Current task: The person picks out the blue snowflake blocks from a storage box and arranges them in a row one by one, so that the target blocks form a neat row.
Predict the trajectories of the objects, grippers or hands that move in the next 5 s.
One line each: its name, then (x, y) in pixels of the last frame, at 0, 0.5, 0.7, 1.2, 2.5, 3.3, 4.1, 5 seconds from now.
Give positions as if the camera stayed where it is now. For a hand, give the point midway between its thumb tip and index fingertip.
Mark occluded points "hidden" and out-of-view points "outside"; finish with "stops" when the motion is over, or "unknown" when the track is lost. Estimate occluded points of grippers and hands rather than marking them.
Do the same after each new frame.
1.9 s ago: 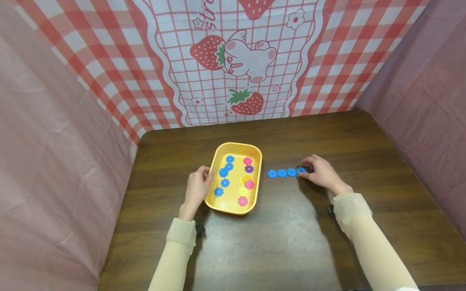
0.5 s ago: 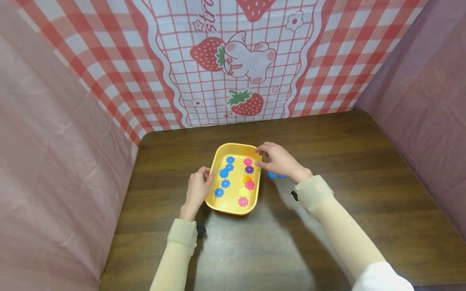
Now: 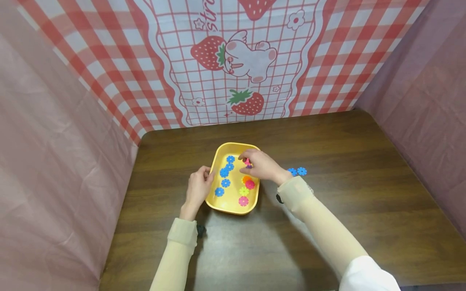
blue snowflake block: (226, 183) (226, 183) (226, 183) (226, 183) (228, 179) (242, 169) (270, 160) (299, 162)
right hand: (244, 165) (234, 174) (232, 178) (229, 184) (231, 179) (244, 170) (271, 162) (300, 162)

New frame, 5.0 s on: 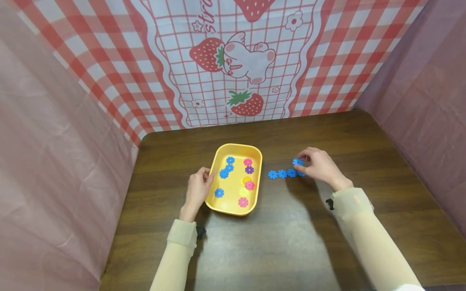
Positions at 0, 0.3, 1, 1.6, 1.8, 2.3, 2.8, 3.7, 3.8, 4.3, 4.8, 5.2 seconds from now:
blue snowflake block: (298, 162) (304, 164) (311, 170) stops
right hand: (299, 163) (306, 165) (313, 169) (313, 171) (313, 170) (311, 164) (293, 157) (244, 168) (239, 171) (228, 184) (224, 192) (223, 193)

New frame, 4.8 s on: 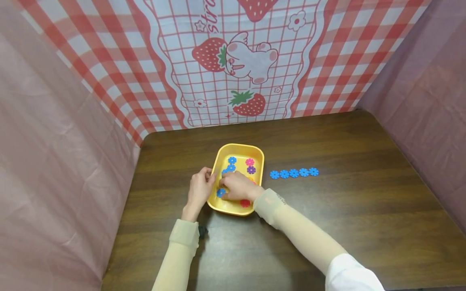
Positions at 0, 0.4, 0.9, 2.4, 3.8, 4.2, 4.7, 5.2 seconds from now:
blue snowflake block: (221, 192) (221, 192) (222, 190) (256, 163) (297, 158) (308, 162) (318, 167) (322, 169)
right hand: (225, 192) (225, 193) (226, 191) (260, 165) (300, 160) (311, 162) (321, 166) (325, 170)

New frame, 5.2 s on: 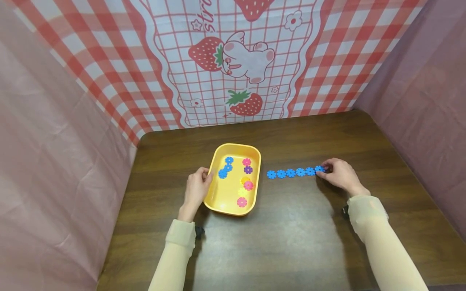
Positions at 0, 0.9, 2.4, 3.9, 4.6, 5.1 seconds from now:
right hand: (322, 170) (323, 169) (267, 149) (228, 172) (228, 175) (230, 175)

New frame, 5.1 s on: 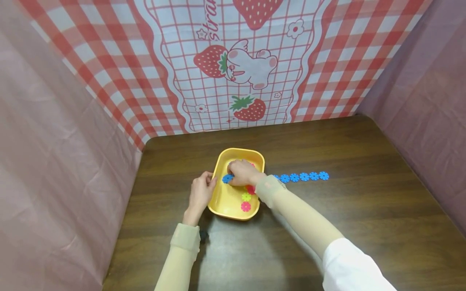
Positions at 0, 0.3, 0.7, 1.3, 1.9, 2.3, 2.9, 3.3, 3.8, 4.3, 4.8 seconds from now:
blue snowflake block: (229, 177) (231, 173) (241, 166) (262, 161) (290, 159) (308, 162) (327, 169) (332, 173) stops
right hand: (234, 179) (235, 174) (246, 168) (267, 162) (296, 161) (313, 163) (332, 170) (337, 173) (337, 174) (334, 169) (311, 156)

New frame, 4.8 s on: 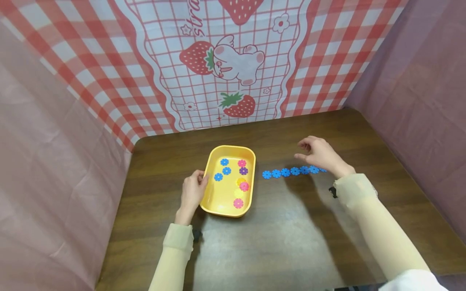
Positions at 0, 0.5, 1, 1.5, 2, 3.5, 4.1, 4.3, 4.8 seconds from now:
blue snowflake block: (226, 171) (226, 171) (226, 171) (226, 171) (226, 171) (238, 158) (257, 154) (263, 152) (279, 153)
right hand: (300, 151) (262, 149) (236, 159) (233, 170) (231, 173) (240, 160) (259, 156) (266, 155) (282, 155)

